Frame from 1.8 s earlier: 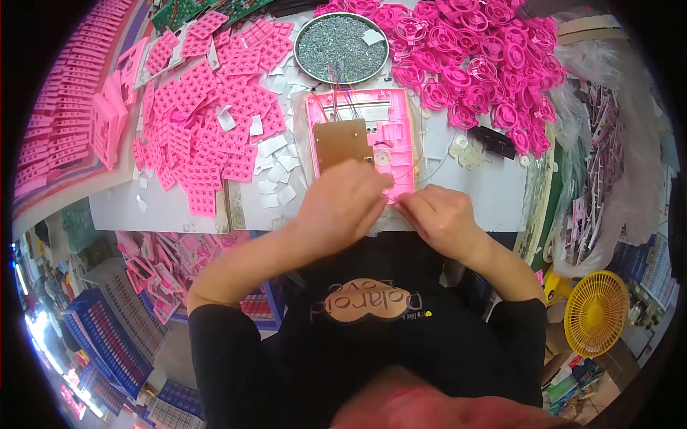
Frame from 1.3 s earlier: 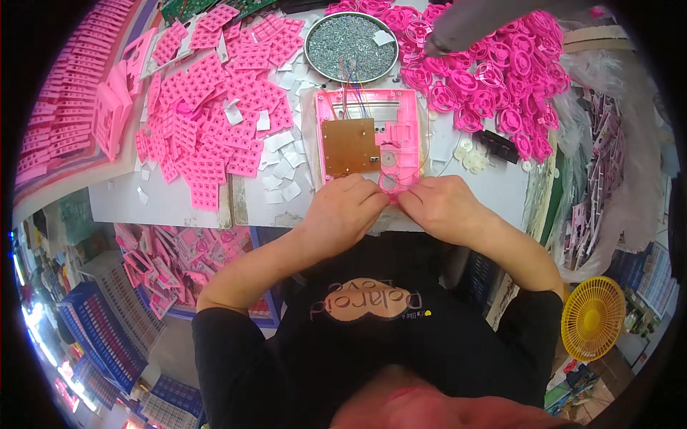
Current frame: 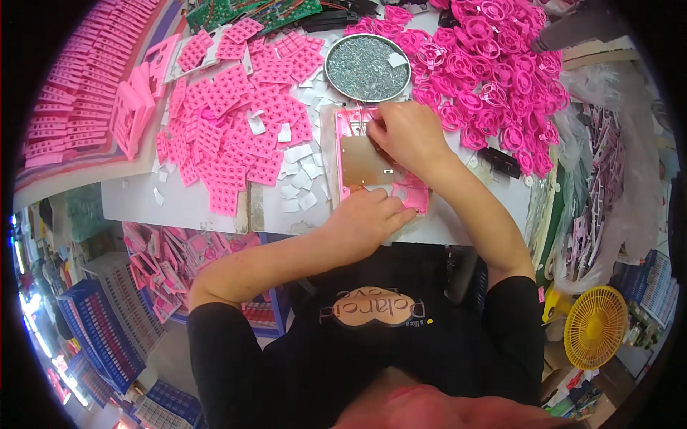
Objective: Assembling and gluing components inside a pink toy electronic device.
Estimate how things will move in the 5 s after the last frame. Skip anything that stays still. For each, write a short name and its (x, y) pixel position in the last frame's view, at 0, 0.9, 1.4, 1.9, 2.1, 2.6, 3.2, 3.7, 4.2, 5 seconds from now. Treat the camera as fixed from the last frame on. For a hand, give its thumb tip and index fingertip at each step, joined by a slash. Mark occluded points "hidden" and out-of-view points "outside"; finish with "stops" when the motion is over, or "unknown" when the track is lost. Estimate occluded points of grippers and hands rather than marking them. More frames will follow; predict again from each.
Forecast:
left hand: (387, 228)/(407, 213) (367, 126)/(370, 114) (376, 134)/(376, 129) (387, 144)/(385, 139) (383, 143)/(380, 138) (382, 133)/(376, 129) (382, 133)/(378, 129) (385, 129)/(380, 124) (340, 105)/(327, 105) (368, 143)/(363, 139)
right hand: (376, 120)/(385, 116) (393, 132)/(389, 118) (400, 166)/(404, 162) (401, 163)/(407, 159) (403, 152)/(409, 146) (396, 141)/(400, 134) (410, 165)/(399, 150) (400, 164)/(393, 145) (407, 165)/(401, 152) (377, 152)/(372, 134)

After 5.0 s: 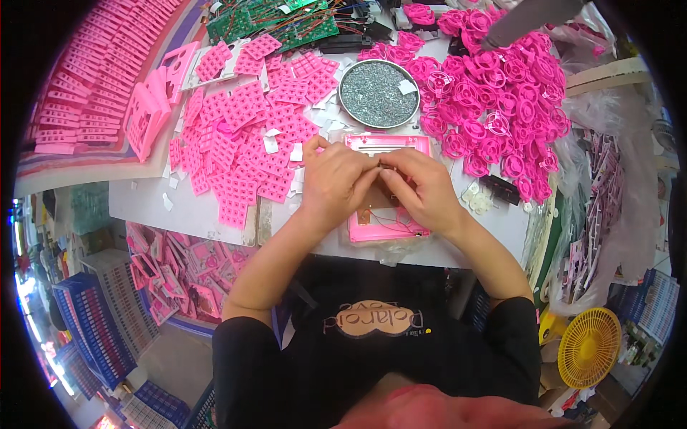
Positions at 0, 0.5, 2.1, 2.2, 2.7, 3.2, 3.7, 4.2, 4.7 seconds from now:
black and grey roller mechanism: hidden hidden (386, 183) (387, 178) (374, 195) (371, 188) (370, 183) (366, 191) (378, 182)
left hand: (376, 168)/(372, 164) (368, 165)/(365, 164) (362, 161)/(362, 154) (365, 168)/(364, 162) (359, 187)/(359, 180) (360, 181)/(360, 172) (359, 177)/(361, 171) (372, 173)/(365, 170) (372, 119)/(365, 117)
right hand: (385, 177)/(381, 159) (395, 188)/(393, 173) (404, 196)/(395, 159) (401, 196)/(392, 155) (396, 208)/(379, 180) (398, 202)/(385, 171) (396, 195)/(382, 171) (396, 201)/(386, 177) (484, 102)/(495, 73)

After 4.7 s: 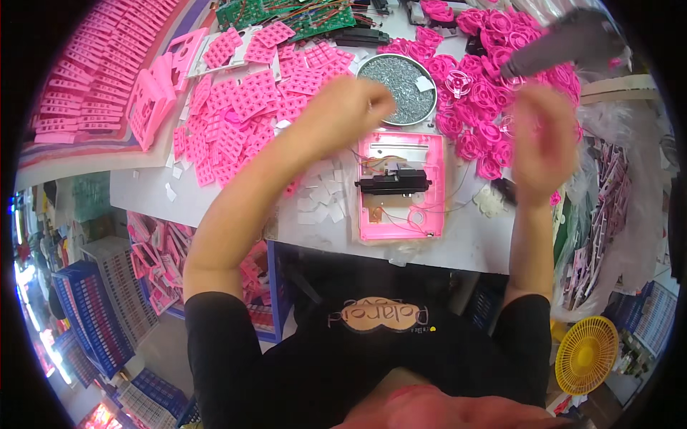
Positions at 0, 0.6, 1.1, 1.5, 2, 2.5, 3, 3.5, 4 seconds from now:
grey electric screwdriver: (566, 45) (538, 32) (571, 126) (564, 235) (526, 196) (507, 200) (534, 98) stops
black and grey roller mechanism: (394, 183) (394, 183) (394, 183) (394, 183) (391, 183) (386, 186) (396, 179) (402, 146) (403, 145)
left hand: (392, 114)/(384, 111) (413, 93)/(407, 89) (418, 121)/(405, 119) (400, 200)/(398, 196) (381, 201)/(377, 173) (384, 203)/(383, 176) (388, 197)/(383, 169) (389, 191)/(382, 148) (390, 184)/(387, 151)
right hand: (511, 109)/(526, 82) (476, 42)/(475, 18) (503, 120)/(509, 91) (467, 246)/(490, 206) (435, 185)/(447, 152) (403, 189)/(425, 167) (401, 202)/(407, 121) (422, 131)/(428, 140) (423, 157)/(420, 139)

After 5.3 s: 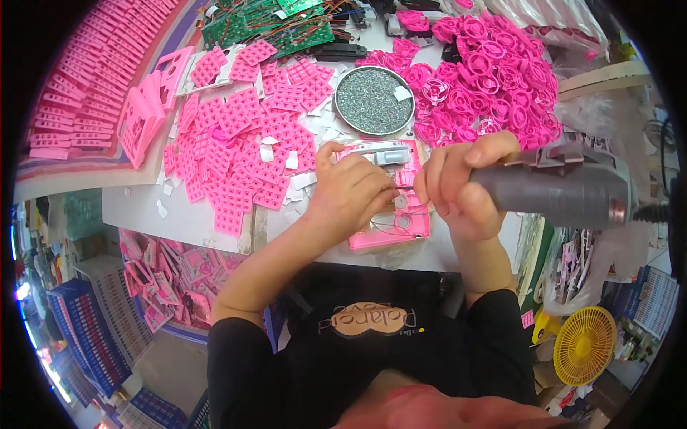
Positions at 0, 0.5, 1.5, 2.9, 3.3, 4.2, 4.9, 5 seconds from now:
pink toy panel with brown circuit board: (386, 197) (386, 197) (219, 288) hidden hidden hidden hidden hidden
grey electric screwdriver: (542, 193) (530, 156) (497, 39) stops
black and grey roller mechanism: (381, 156) (391, 154) (198, 262) hidden hidden hidden hidden hidden
pink toy panel with cartoon print: hidden hidden hidden (138, 125) (137, 110) (422, 191) (363, 181) (363, 181)
pink round dial: hidden hidden (484, 124) (387, 207) (407, 202) stops
left hand: (393, 196)/(387, 188) (388, 164)/(383, 155) (190, 284)/(188, 249) (130, 113)/(117, 126) (109, 108)/(90, 107) (359, 188)/(364, 156) (359, 208)/(297, 144) (359, 208)/(299, 143)
right hand: (469, 197)/(475, 149) (445, 139)/(463, 118) (481, 123)/(490, 125) (399, 193)/(394, 187) (420, 203)/(423, 177) (472, 220)/(477, 201) (379, 225)/(390, 175) (380, 226)/(391, 175)

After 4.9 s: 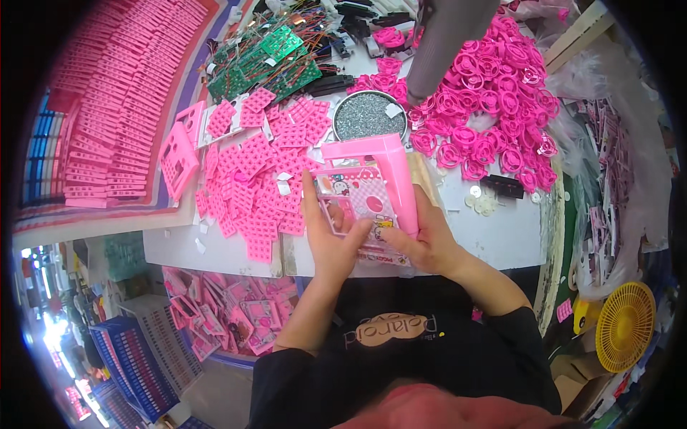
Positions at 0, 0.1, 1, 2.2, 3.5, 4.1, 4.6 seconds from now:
pink toy panel with cartoon print: (365, 199) (365, 199) (371, 201) (385, 189) (387, 200) (387, 203) (388, 206)
small white plastic disc: hidden hidden hidden hidden hidden (465, 195) (412, 269)
left hand: (368, 224)/(305, 176) (368, 223)/(306, 175) (368, 222)/(312, 178) (330, 191)/(340, 198) (398, 248)/(403, 218) (386, 251)/(395, 222) (409, 258)/(410, 268)
right hand: (383, 236)/(388, 189) (383, 237)/(388, 189) (386, 249)/(383, 184) (415, 242)/(403, 207) (421, 224)/(408, 184) (475, 207)/(468, 195) (421, 277)/(418, 274)

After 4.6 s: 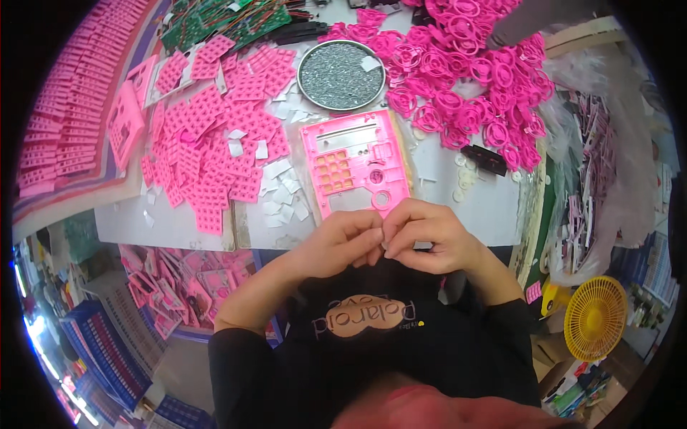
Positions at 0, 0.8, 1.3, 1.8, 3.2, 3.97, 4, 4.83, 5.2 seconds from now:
grey electric screwdriver: (531, 16) (531, 16) (531, 16) (533, 11) (458, 168) (532, 104) (530, 99) outside outside
small white plastic disc: (384, 246) (373, 171) (376, 177) (375, 177) (375, 177) (375, 177) (375, 177) (375, 177) hidden
pink keypad button sheet: hidden hidden hidden hidden hidden (250, 186) (249, 187) (337, 229) (340, 172)
left hand: (380, 232)/(381, 243) (367, 216)/(366, 189) (340, 93)/(337, 84) (352, 89)/(343, 92) (374, 204)/(373, 186) (241, 154)/(233, 143) (237, 152)/(229, 142) (311, 227)/(316, 231) (296, 213)/(298, 210)
right hand: (394, 255)/(391, 252) (382, 172)/(383, 163) (385, 168)/(389, 157) (522, 23)/outside (384, 177)/(397, 159) (476, 117)/(467, 74) (474, 114)/(465, 72) (356, 229)/(339, 220) (349, 164)/(350, 149)

